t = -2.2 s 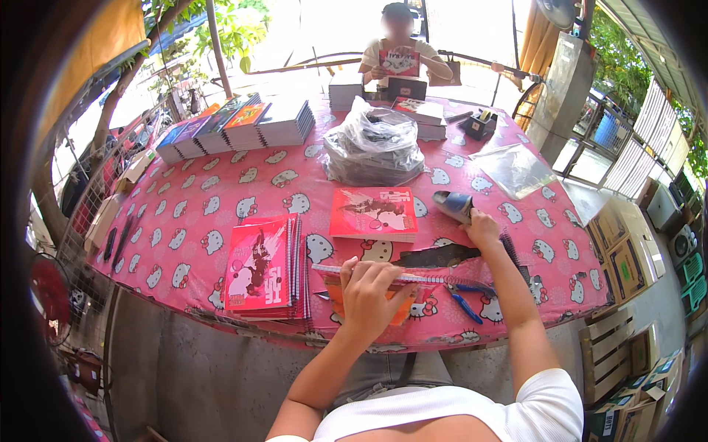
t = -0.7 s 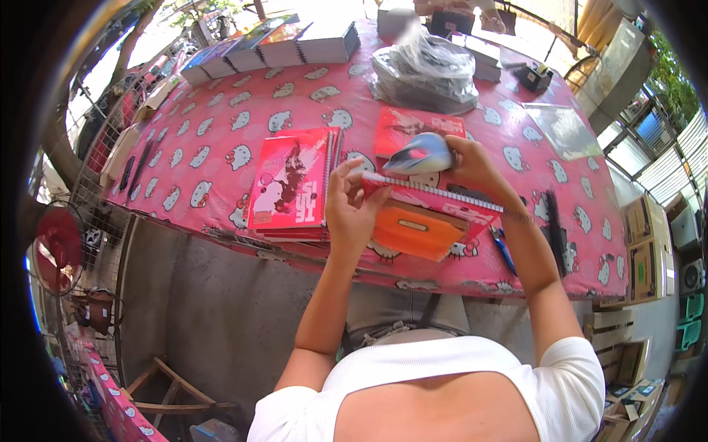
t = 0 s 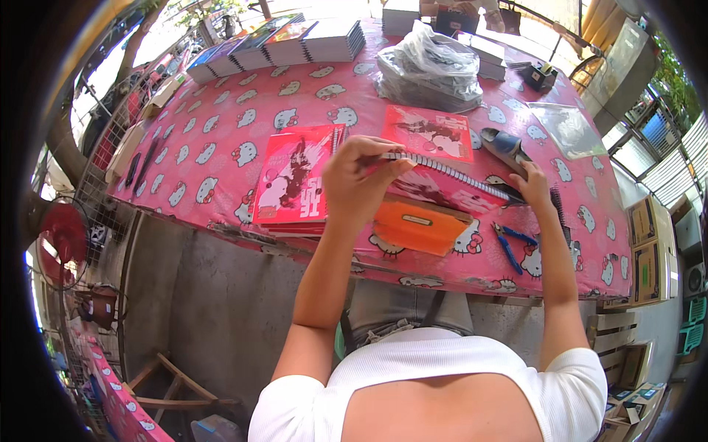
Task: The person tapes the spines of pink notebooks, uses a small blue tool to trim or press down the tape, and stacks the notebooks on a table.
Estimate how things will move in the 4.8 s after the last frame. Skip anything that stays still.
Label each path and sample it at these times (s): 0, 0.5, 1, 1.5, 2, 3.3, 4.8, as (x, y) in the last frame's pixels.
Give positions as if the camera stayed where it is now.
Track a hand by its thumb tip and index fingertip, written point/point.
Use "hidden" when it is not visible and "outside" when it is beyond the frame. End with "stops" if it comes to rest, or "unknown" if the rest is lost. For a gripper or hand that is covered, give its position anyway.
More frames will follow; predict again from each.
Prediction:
blue-handled cutting pliers: (509, 241) (485, 260) (444, 278) (504, 239) stops
pink tennis-cover notebook: (440, 186) (399, 191) (397, 195) (293, 175) stops
pink tennis-cover notebook: (428, 134) (428, 134) (428, 134) (428, 134) (463, 131) (432, 204) (433, 205)
black spiral binding coil: (448, 171) (448, 201) (444, 208) hidden hidden hidden hidden
left hand: (395, 160)/(385, 148) (432, 250)/(428, 246) (421, 241)/(419, 241) (247, 194)/(239, 205) (383, 169)/(358, 148) (471, 207)/(470, 199) (480, 220)/(471, 209)
right hand: (513, 175)/(526, 158) (482, 268)/(488, 242) (460, 278)/(446, 270) (479, 165)/(485, 160) (492, 153)/(504, 141) (554, 202)/(556, 194) (501, 226)/(502, 216)

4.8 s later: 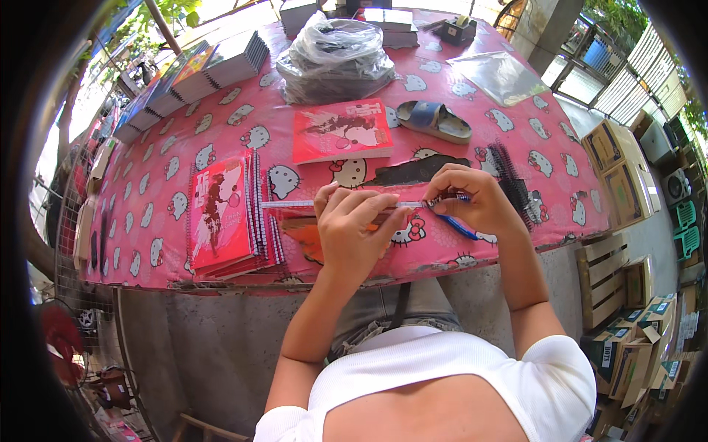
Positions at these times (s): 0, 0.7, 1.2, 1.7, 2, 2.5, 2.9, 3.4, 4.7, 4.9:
blue slide sandal: (434, 120) (434, 120) (425, 118) (414, 165) (460, 145) (367, 165) (361, 146) (345, 126) (433, 132) (433, 132)
blue-handled cutting pliers: (454, 219) (454, 219) (454, 219) (454, 219) (454, 219) (454, 219) (454, 219) (454, 219) (385, 294) (383, 278)
pink tennis-cover notebook: (343, 212) (336, 211) (341, 215) (339, 209) (340, 213) (350, 212) (341, 213) (345, 206) (312, 220) (307, 218)
black spiral binding coil: (456, 197) (440, 201) (442, 203) (429, 198) (410, 198) (385, 197) (363, 193) (350, 187) (366, 215) (359, 209)
left hand: (405, 209)/(392, 200) (397, 208)/(392, 197) (395, 215)/(381, 191) (386, 214)/(368, 198) (380, 208)/(353, 174) (334, 205)/(300, 194) (315, 204)/(278, 187) (287, 204)/(273, 185) (352, 257)/(349, 258) (344, 246)/(340, 251)
right hand: (434, 207)/(431, 197) (417, 207)/(420, 187) (427, 138)/(429, 121) (431, 166)/(426, 153) (419, 180)/(408, 154) (383, 170)/(369, 146) (354, 171)/(340, 146) (377, 136)/(369, 112) (402, 271)/(386, 270) (409, 258)/(396, 255)

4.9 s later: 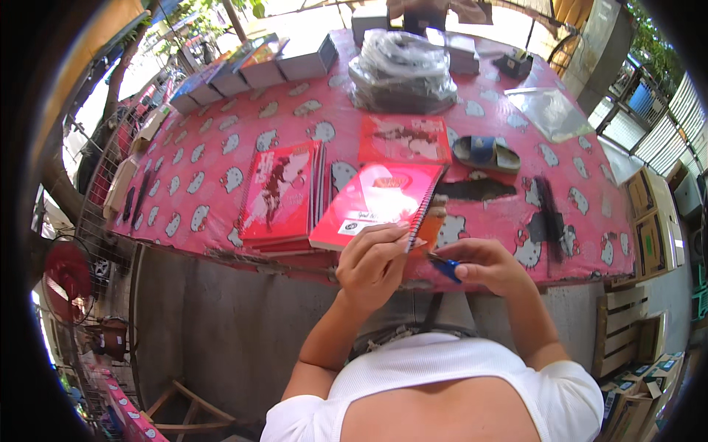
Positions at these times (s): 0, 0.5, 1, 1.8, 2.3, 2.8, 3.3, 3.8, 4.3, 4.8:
blue-handled cutting pliers: (445, 265) (494, 238) stops
pink tennis-cover notebook: (378, 207) (220, 161) (278, 189) stops
pink tennis-cover notebook: (404, 139) (404, 139) (401, 141) (431, 197) (399, 208) (415, 207) (409, 203) (405, 207) stops
black spiral binding coil: (426, 208) (215, 152) hidden hidden hidden hidden hidden hidden hidden hidden
black spiral binding coil: hidden hidden hidden hidden hidden hidden hidden (500, 203) (496, 203) (481, 212)
left hand: (405, 239)/(403, 241) (116, 160)/(117, 157) (320, 172)/(301, 145) (371, 203)/(363, 188) (364, 202)/(316, 180) (350, 178)/(341, 164) (451, 198)/(442, 159) (463, 212)/(458, 204) (462, 212)/(459, 201) (453, 213)/(450, 200)
right hand: (458, 262)/(444, 259) (471, 205)/(479, 190) (433, 145)/(449, 144) (467, 213)/(465, 199) (448, 227)/(452, 195) (541, 192)/(555, 189) (550, 191)/(548, 180) (492, 210)/(493, 195) (480, 214)/(479, 199) (482, 213)/(481, 197)

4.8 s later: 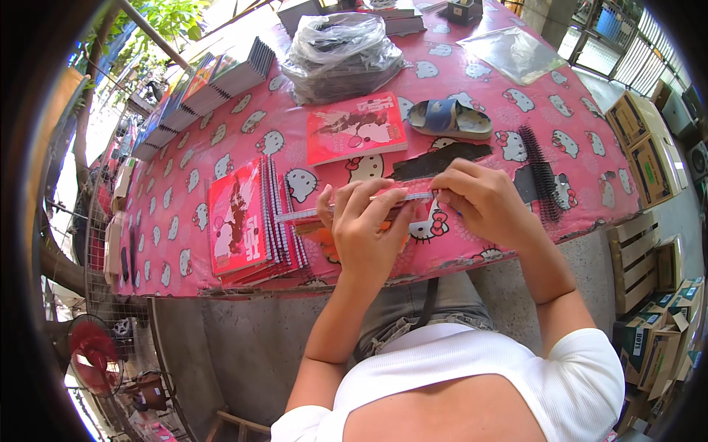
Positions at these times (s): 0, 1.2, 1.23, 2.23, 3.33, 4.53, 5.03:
blue slide sandal: (449, 119) (449, 119) (451, 119) (418, 130) (396, 96) (463, 116) (463, 116)
blue-handled cutting pliers: (470, 215) (470, 215) (470, 215) (470, 215) (470, 215) (380, 280) (459, 209)
pink tennis-cover notebook: (354, 214) (355, 212) (356, 208) (371, 211) (373, 203) (328, 216) (209, 202)
black spiral binding coil: (442, 194) (421, 193) (422, 190) (422, 188) (368, 190) (373, 215) hidden
left hand: (411, 204)/(401, 191) (406, 206)/(388, 181) (404, 205)/(386, 181) (362, 210)/(336, 198) (307, 215)/(291, 198) (372, 263)/(360, 266) (182, 269)/(192, 284)
right hand: (444, 196)/(438, 178) (462, 131)/(467, 111) (467, 128)/(474, 106) (410, 159)/(399, 137) (423, 114)/(417, 87) (409, 282)/(397, 265) (468, 214)/(476, 191)

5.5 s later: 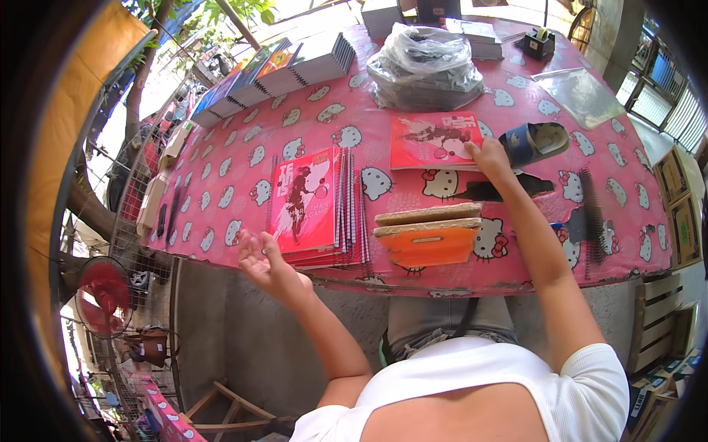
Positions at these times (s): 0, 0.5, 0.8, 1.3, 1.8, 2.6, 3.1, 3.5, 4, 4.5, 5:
blue slide sandal: (533, 144) (533, 144) (533, 144) (533, 144) (533, 144) (533, 144) (533, 144) (533, 144) (533, 144) (528, 137) (490, 170)
pink tennis-cover notebook: (435, 140) (441, 181) (431, 211) (435, 211) (427, 214) stops
black spiral binding coil: hidden hidden hidden hidden (548, 184) (534, 211) (523, 219) (517, 220) (505, 221) (532, 216) (513, 213)
left hand: (265, 234)/(248, 235) (388, 201)/(355, 179) (389, 220)/(342, 186) (409, 228)/(350, 194) (484, 218)/(476, 178) (487, 220)/(480, 207) (488, 225)/(480, 211) (476, 222)/(472, 208) (475, 222)/(472, 210) (465, 221)/(453, 205) (468, 222)/(451, 205)
right hand: (465, 144)/(482, 141) (493, 198)/(501, 175) (476, 240)/(474, 211) (580, 197)/(593, 194) (561, 202)/(560, 181) (512, 220)/(517, 204) (505, 226)/(504, 217) (502, 224)/(505, 209) (499, 214)/(499, 201) (542, 164)/(546, 147) (506, 187)/(498, 162)

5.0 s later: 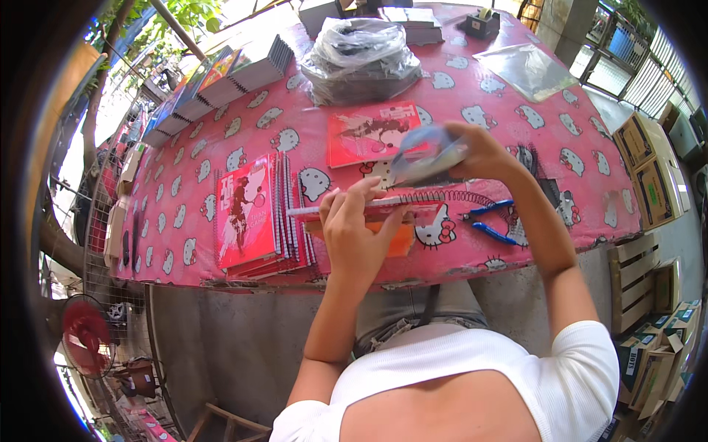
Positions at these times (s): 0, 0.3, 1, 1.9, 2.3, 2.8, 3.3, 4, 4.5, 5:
blue slide sandal: (427, 155) (446, 153) (353, 172) (461, 134) (461, 134) (461, 134) (461, 134) (461, 134) (461, 134) hidden
blue-handled cutting pliers: (487, 220) (487, 220) (487, 220) (487, 220) (487, 220) (433, 271) (431, 269) (484, 214) (480, 221) (474, 230)
pink tennis-cover notebook: (363, 212) (368, 213) (370, 210) (366, 206) (328, 204) (347, 212) (348, 212) (235, 192) (244, 216) (231, 226)
pink tennis-cover notebook: (373, 133) (373, 133) (373, 133) (373, 133) (373, 133) (373, 133) (373, 133) (373, 133) (372, 132) (367, 158)
black spiral binding coil: (454, 197) (440, 199) (395, 195) (371, 192) (379, 196) (394, 209) (396, 208) hidden hidden hidden
left hand: (405, 211)/(384, 196) (366, 210)/(339, 196) (334, 207)/(303, 191) (308, 206)/(294, 194) (375, 266)/(369, 268) (394, 257)/(385, 252) (394, 259)/(387, 252) (130, 266)/(130, 265) (265, 184)/(250, 161) (300, 187)/(282, 165)
right hand: (447, 170)/(435, 145) (434, 186)/(418, 151) (393, 184)/(366, 155) (494, 161)/(515, 131) (489, 224)/(493, 193) (427, 281)/(423, 250) (425, 281)/(421, 247) (482, 216)/(488, 196) (400, 130)/(421, 120) (430, 166)/(439, 146)

